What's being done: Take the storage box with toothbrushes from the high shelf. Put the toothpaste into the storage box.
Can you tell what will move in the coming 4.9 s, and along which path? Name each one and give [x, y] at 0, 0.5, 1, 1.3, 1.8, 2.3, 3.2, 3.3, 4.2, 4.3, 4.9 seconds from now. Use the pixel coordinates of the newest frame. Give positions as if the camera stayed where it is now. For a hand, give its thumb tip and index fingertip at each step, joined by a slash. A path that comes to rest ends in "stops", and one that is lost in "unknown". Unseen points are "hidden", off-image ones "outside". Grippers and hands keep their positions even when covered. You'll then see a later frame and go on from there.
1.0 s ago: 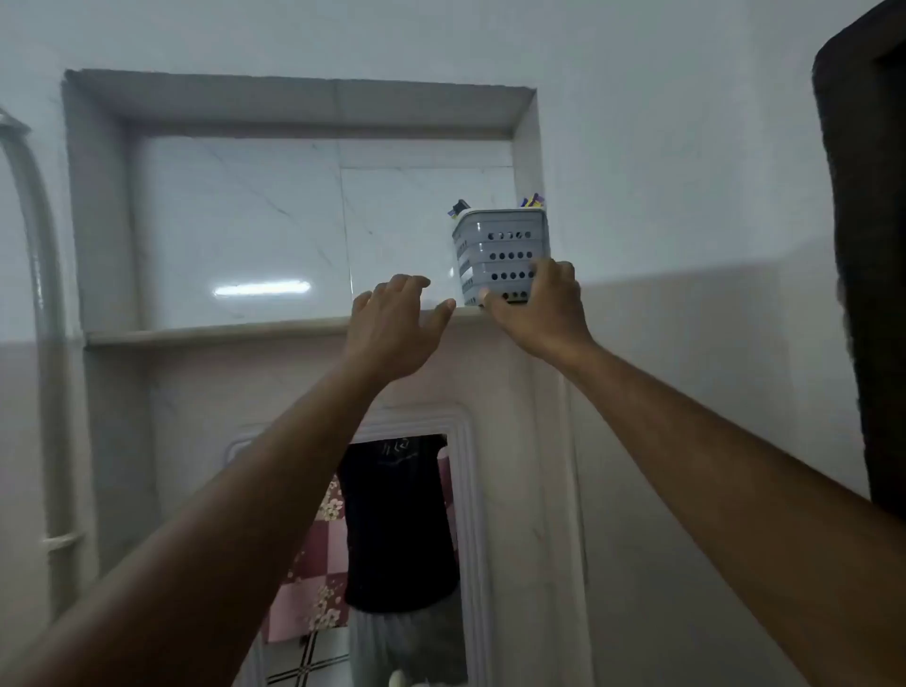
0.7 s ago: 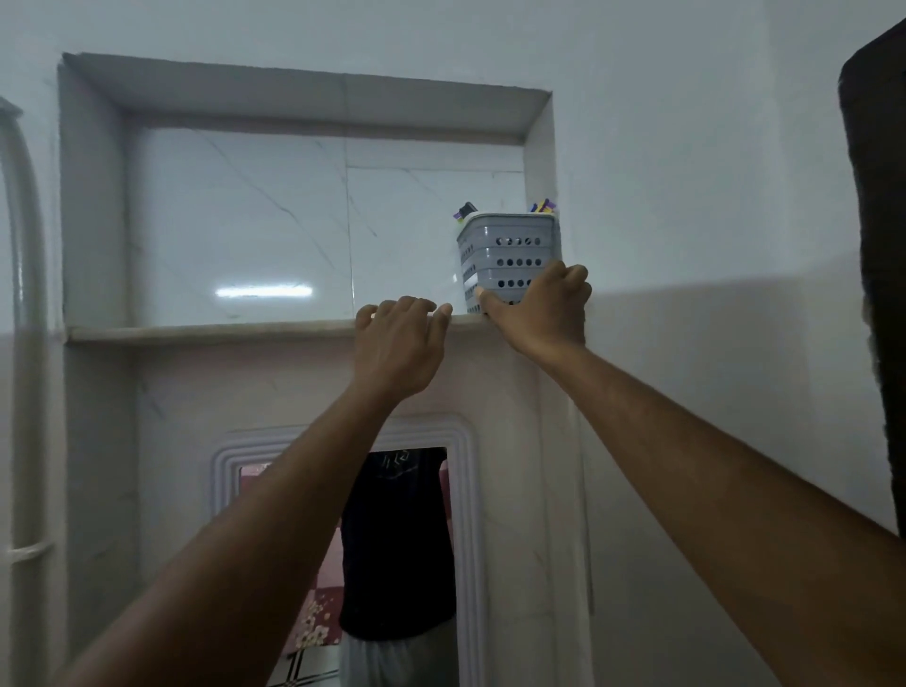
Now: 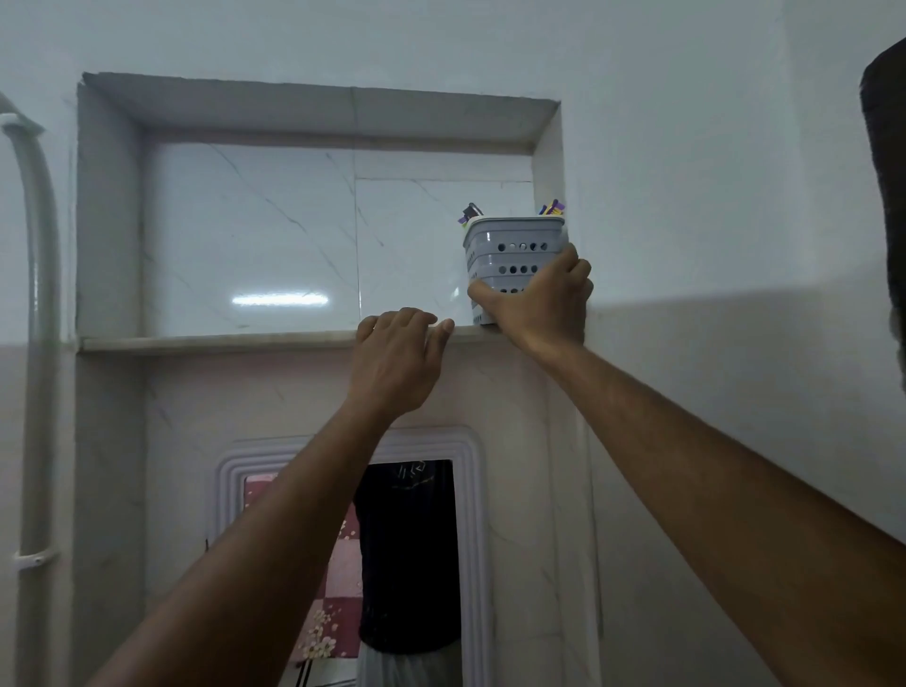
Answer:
grey perforated toothbrush storage box: [515, 268] [544, 268] [552, 437] [533, 614] outside outside outside outside outside outside outside
left hand: [443, 324]/[430, 328] [457, 328]/[437, 317] [465, 432]/[442, 399] [450, 620]/[426, 579] outside outside outside outside outside outside outside
right hand: [471, 285]/[556, 255] [499, 278]/[589, 244] [508, 457]/[599, 393] [499, 644]/[576, 567] outside outside outside outside outside outside outside

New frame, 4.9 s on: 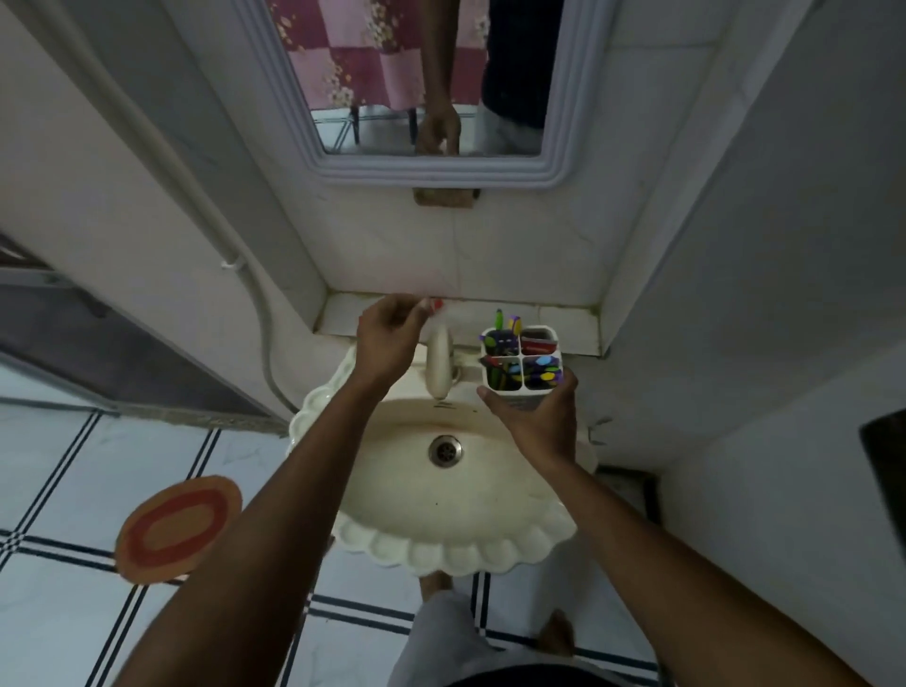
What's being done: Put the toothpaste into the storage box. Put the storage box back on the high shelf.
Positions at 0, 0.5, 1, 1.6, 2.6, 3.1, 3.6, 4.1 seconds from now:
grey perforated toothbrush storage box: [521, 364] [512, 362] [509, 363] [512, 368] [511, 364] [563, 348] [831, 188] hidden
red and blue toothpaste tube: [537, 346] [498, 327] [494, 326] [518, 348] [513, 345] [565, 310] hidden hidden
orange-red toothpaste tube: [435, 305] [402, 307] [406, 313] [452, 323] [496, 371] [561, 311] outside hidden
left hand: [427, 300]/[429, 307] [392, 316]/[392, 321] [400, 318]/[392, 318] [435, 321]/[443, 302] [470, 324]/[474, 315] [477, 323]/[476, 304] [605, 163]/[562, 97] unknown
right hand: [480, 389]/[550, 365] [468, 386]/[542, 368] [465, 389]/[539, 367] [469, 393]/[541, 369] [464, 386]/[549, 362] [521, 341]/[608, 324] [794, 67]/outside unknown

